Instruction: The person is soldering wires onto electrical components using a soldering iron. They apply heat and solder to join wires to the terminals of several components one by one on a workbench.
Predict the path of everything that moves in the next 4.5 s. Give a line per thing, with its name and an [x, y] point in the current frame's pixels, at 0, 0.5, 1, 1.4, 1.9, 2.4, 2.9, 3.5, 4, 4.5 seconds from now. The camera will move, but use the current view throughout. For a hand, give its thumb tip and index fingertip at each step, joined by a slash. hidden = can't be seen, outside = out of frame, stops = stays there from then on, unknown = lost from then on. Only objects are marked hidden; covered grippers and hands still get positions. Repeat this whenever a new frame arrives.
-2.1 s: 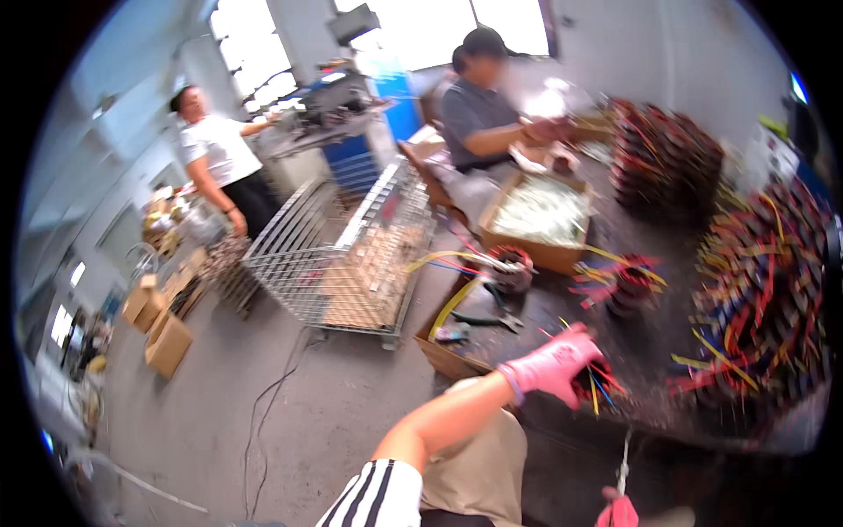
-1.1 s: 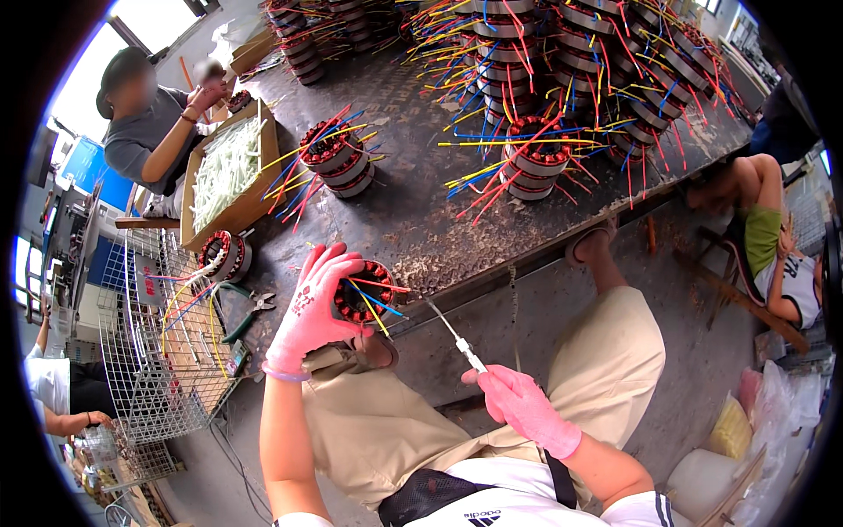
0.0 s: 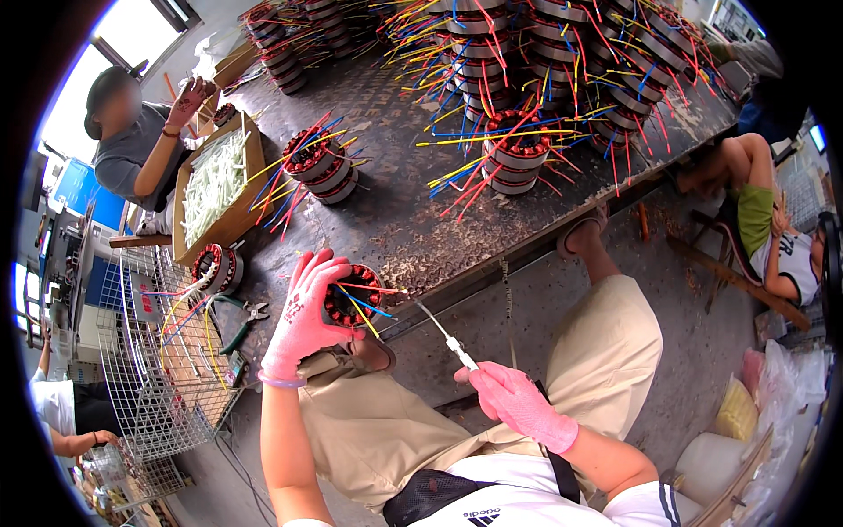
white-handled soldering torch: [458, 349] [458, 349] [490, 341] [572, 322] [609, 307] [607, 314] [614, 316] [617, 317] [483, 357] [460, 362]
motor stator with colored wires: [352, 296] [350, 296] [350, 308] [334, 325] [293, 143] [305, 145] stops
motor stator with colored wires: [516, 138] [516, 138] [516, 138] [516, 138] [516, 138] [516, 138] [516, 138] [509, 148] [338, 290] [342, 293]
left hand: [361, 332]/[349, 269] [356, 334]/[348, 269] [360, 346]/[343, 281] [359, 382]/[312, 278] [312, 151]/[276, 128] [315, 155]/[292, 131] [384, 128]/[353, 93] [521, 176]/[483, 102] [366, 315]/[330, 251] [364, 323]/[334, 259]
right hand: [473, 375]/[456, 383] [472, 374]/[456, 382] [507, 374]/[487, 376] [587, 356]/[559, 358] [618, 338]/[591, 340] [619, 345]/[589, 345] [625, 353]/[596, 347] [626, 350]/[598, 343] [499, 382]/[480, 385] [475, 389]/[463, 387]

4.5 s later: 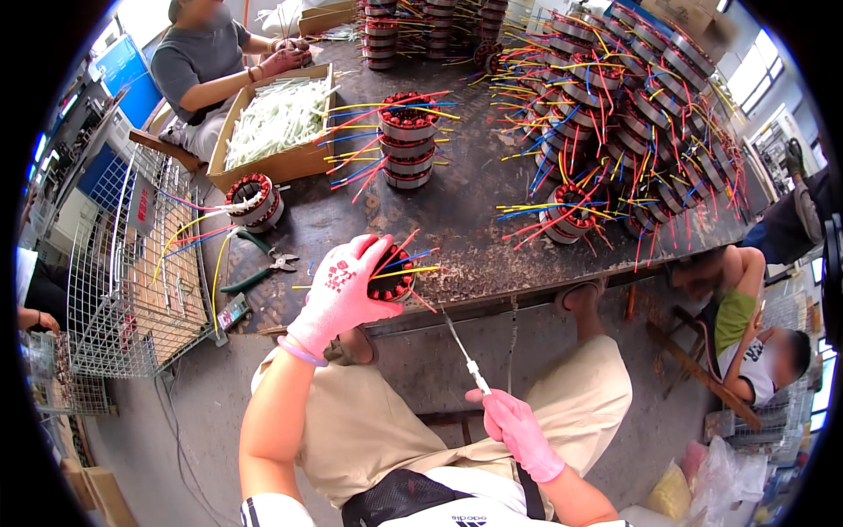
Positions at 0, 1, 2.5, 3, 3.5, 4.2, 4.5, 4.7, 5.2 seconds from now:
left hand: [393, 309]/[388, 239] [410, 298]/[399, 233] [393, 306]/[388, 233] stops

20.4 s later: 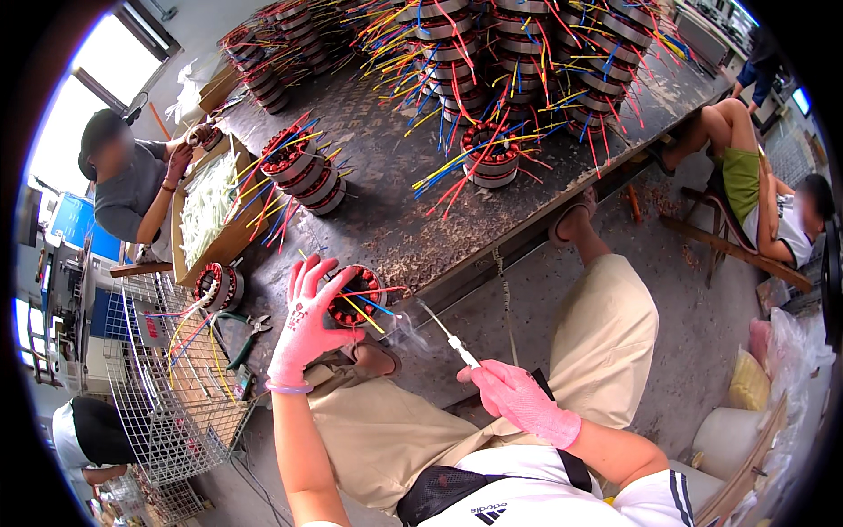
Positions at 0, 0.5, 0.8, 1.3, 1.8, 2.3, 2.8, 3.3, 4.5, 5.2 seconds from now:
white-handled soldering torch: [460, 348] [457, 346] [457, 346] [460, 347] [460, 346] [459, 347] [458, 348] [457, 347] [455, 346] [479, 340]
right hand: [476, 372]/[459, 381] [473, 369]/[457, 379] [474, 371]/[458, 382] [474, 368]/[458, 378] [476, 369]/[459, 380] [475, 372]/[460, 381] [475, 371]/[459, 382] [474, 371]/[458, 381] [471, 372]/[459, 383] [497, 366]/[479, 373]

